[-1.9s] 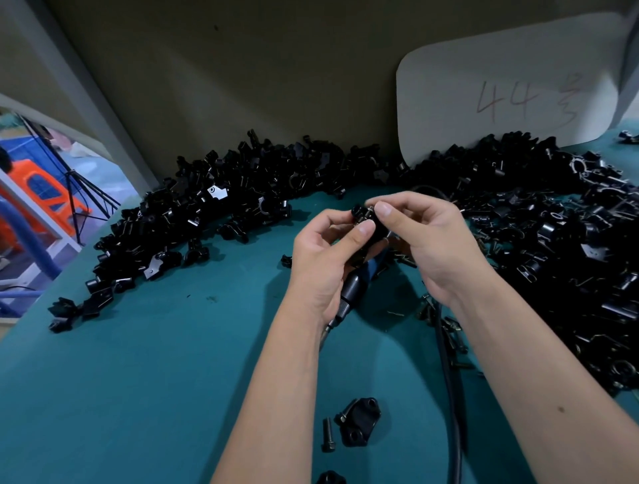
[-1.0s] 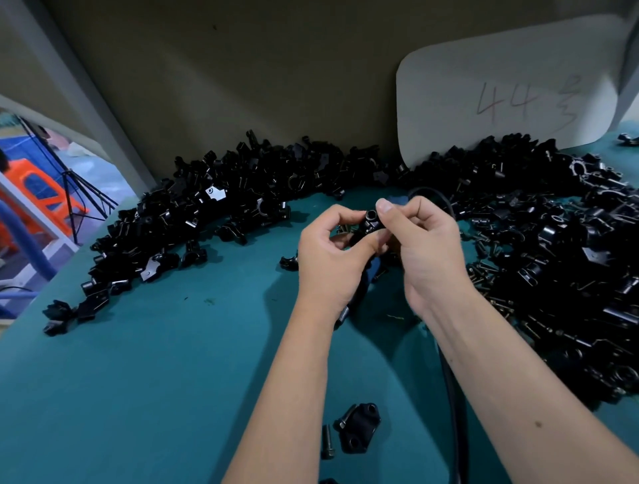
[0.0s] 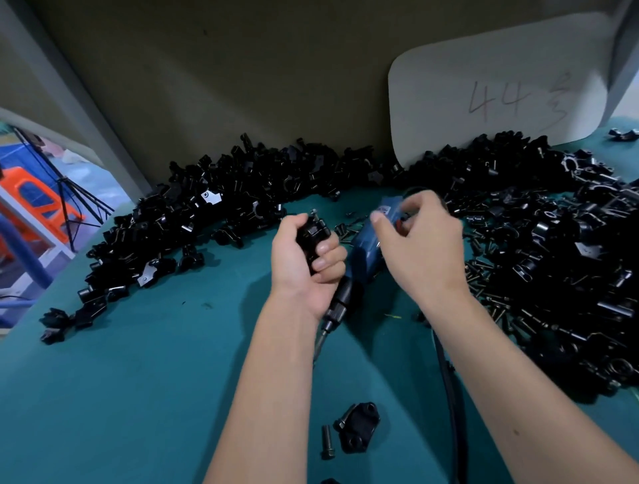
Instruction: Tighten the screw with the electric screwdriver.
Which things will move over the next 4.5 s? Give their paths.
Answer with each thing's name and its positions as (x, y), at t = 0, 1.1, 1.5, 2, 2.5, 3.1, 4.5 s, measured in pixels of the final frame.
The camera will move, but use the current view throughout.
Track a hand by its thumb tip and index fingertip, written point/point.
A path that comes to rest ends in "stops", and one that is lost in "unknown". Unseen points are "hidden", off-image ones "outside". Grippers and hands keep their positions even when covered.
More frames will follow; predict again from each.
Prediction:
blue electric screwdriver: (364, 254) (470, 172) (486, 176) stops
black ring clamp assembly: (313, 237) (331, 288) (338, 287) stops
left hand: (313, 216)/(317, 239) (342, 275)/(331, 286) (351, 276)/(340, 281) (352, 280)/(341, 289) (355, 277)/(341, 286) (357, 281)/(345, 289) (354, 279)/(340, 285)
right hand: (373, 208)/(398, 210) (470, 110)/(455, 150) (481, 126)/(470, 167) (481, 123)/(469, 164) (492, 131)/(477, 169) (503, 126)/(477, 172) (507, 125)/(472, 168)

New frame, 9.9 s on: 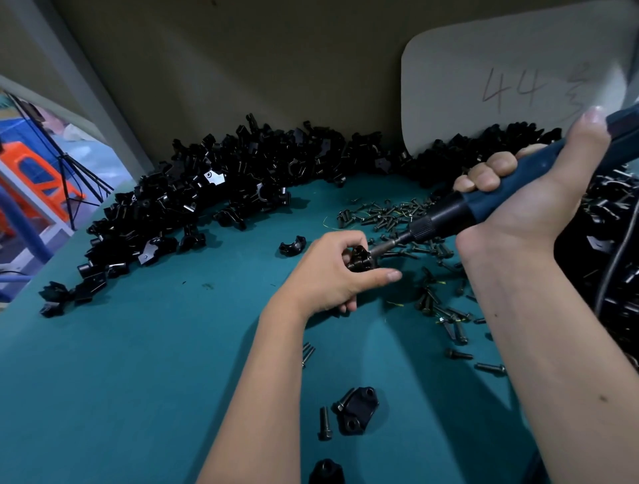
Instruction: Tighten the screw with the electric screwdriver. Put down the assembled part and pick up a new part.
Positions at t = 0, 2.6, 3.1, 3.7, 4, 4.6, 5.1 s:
blue electric screwdriver: hidden hidden hidden (500, 175) (392, 229) (377, 258) (377, 258)
black ring clamp assembly: (358, 259) (364, 251) (364, 249) (296, 226) (292, 218) (364, 197) (536, 188)
left hand: (401, 272)/(361, 264) (385, 258)/(375, 266) (380, 256)/(372, 259) (299, 196)/(300, 215) (277, 212)/(300, 212) (335, 186)/(361, 181) (536, 180)/(542, 179)

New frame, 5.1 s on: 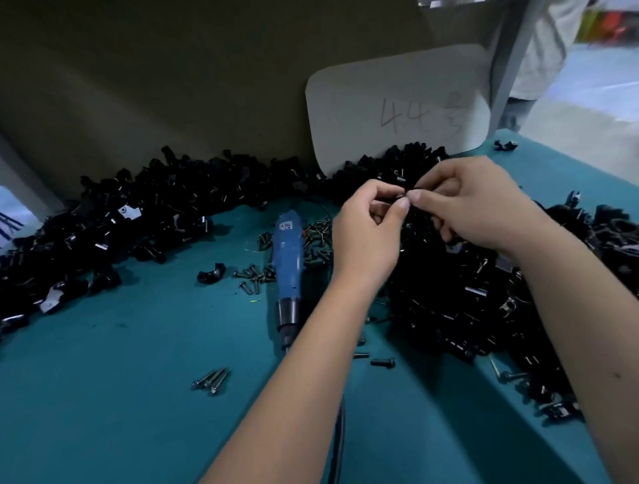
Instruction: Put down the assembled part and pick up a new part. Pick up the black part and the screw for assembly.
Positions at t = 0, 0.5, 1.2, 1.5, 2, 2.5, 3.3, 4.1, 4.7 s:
black ring clamp assembly: (405, 203) (404, 208) (402, 215) stops
black clamp half: hidden hidden hidden hidden hidden (212, 248) (253, 248) (223, 251) (260, 243)
small black clamp piece: hidden hidden hidden hidden hidden (291, 200) (287, 222) (267, 214) hidden
left hand: (400, 197)/(405, 195) (414, 213)/(424, 211) (356, 209)/(366, 208) (323, 189)/(333, 187) (191, 247)/(187, 218) (199, 229)/(210, 231) (263, 263)/(252, 228) (225, 236)/(219, 222) (267, 241)/(261, 223)
right hand: (412, 193)/(416, 198) (421, 167)/(437, 176) (380, 182)/(372, 173) (354, 150)/(369, 160) (191, 213)/(212, 227) (273, 211)/(271, 214) (286, 235)/(275, 209) (263, 208)/(269, 185) (364, 214)/(356, 207)

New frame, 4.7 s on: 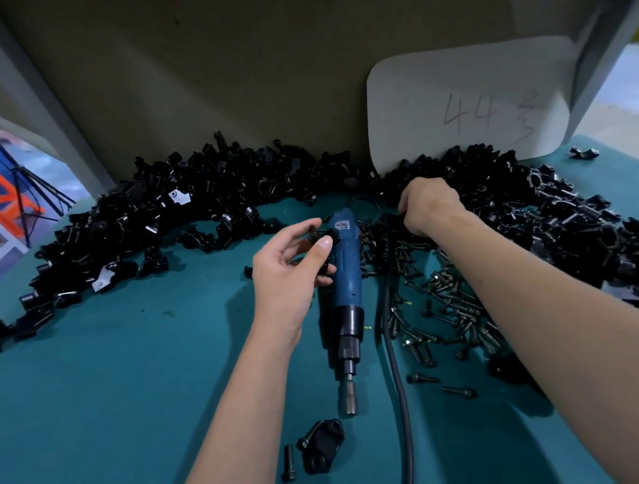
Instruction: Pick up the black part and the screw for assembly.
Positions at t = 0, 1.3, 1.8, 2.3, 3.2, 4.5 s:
black clamp half: hidden (355, 216) (316, 218) (320, 221) (332, 233) (338, 236)
left hand: (326, 241)/(321, 221) (335, 248)/(325, 222) (320, 233)/(316, 222) (316, 236)/(311, 222) (320, 234)/(324, 231) (325, 236)/(331, 235)
right hand: (423, 219)/(412, 210) (345, 228)/(337, 206) (326, 215)/(308, 195) (327, 231)/(316, 219) (395, 319)/(367, 297) (400, 292)/(396, 287)

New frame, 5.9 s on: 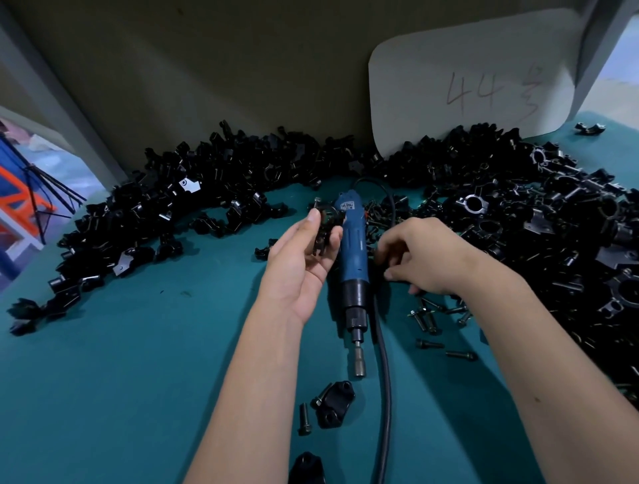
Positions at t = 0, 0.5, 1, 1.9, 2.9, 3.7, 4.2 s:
black clamp half: (323, 228) (316, 223) (337, 231) (333, 229) (327, 226) (329, 231) (336, 233)
black clamp half: (332, 215) (326, 214) (345, 222) (345, 220) (337, 216) (341, 224) (347, 227)
small metal screw: hidden (391, 238) (350, 213) hidden hidden hidden hidden
left hand: (323, 215)/(326, 219) (342, 230)/(326, 222) (360, 241)/(345, 223) (351, 237)/(349, 223) (344, 234)/(340, 219) (347, 239)/(337, 225) (345, 236)/(341, 227)
right hand: (388, 270)/(380, 261) (386, 233)/(392, 241) (353, 210)/(363, 219) (357, 197)/(348, 214) (346, 204)/(338, 209) (339, 211)/(351, 224) (348, 217)/(344, 209)

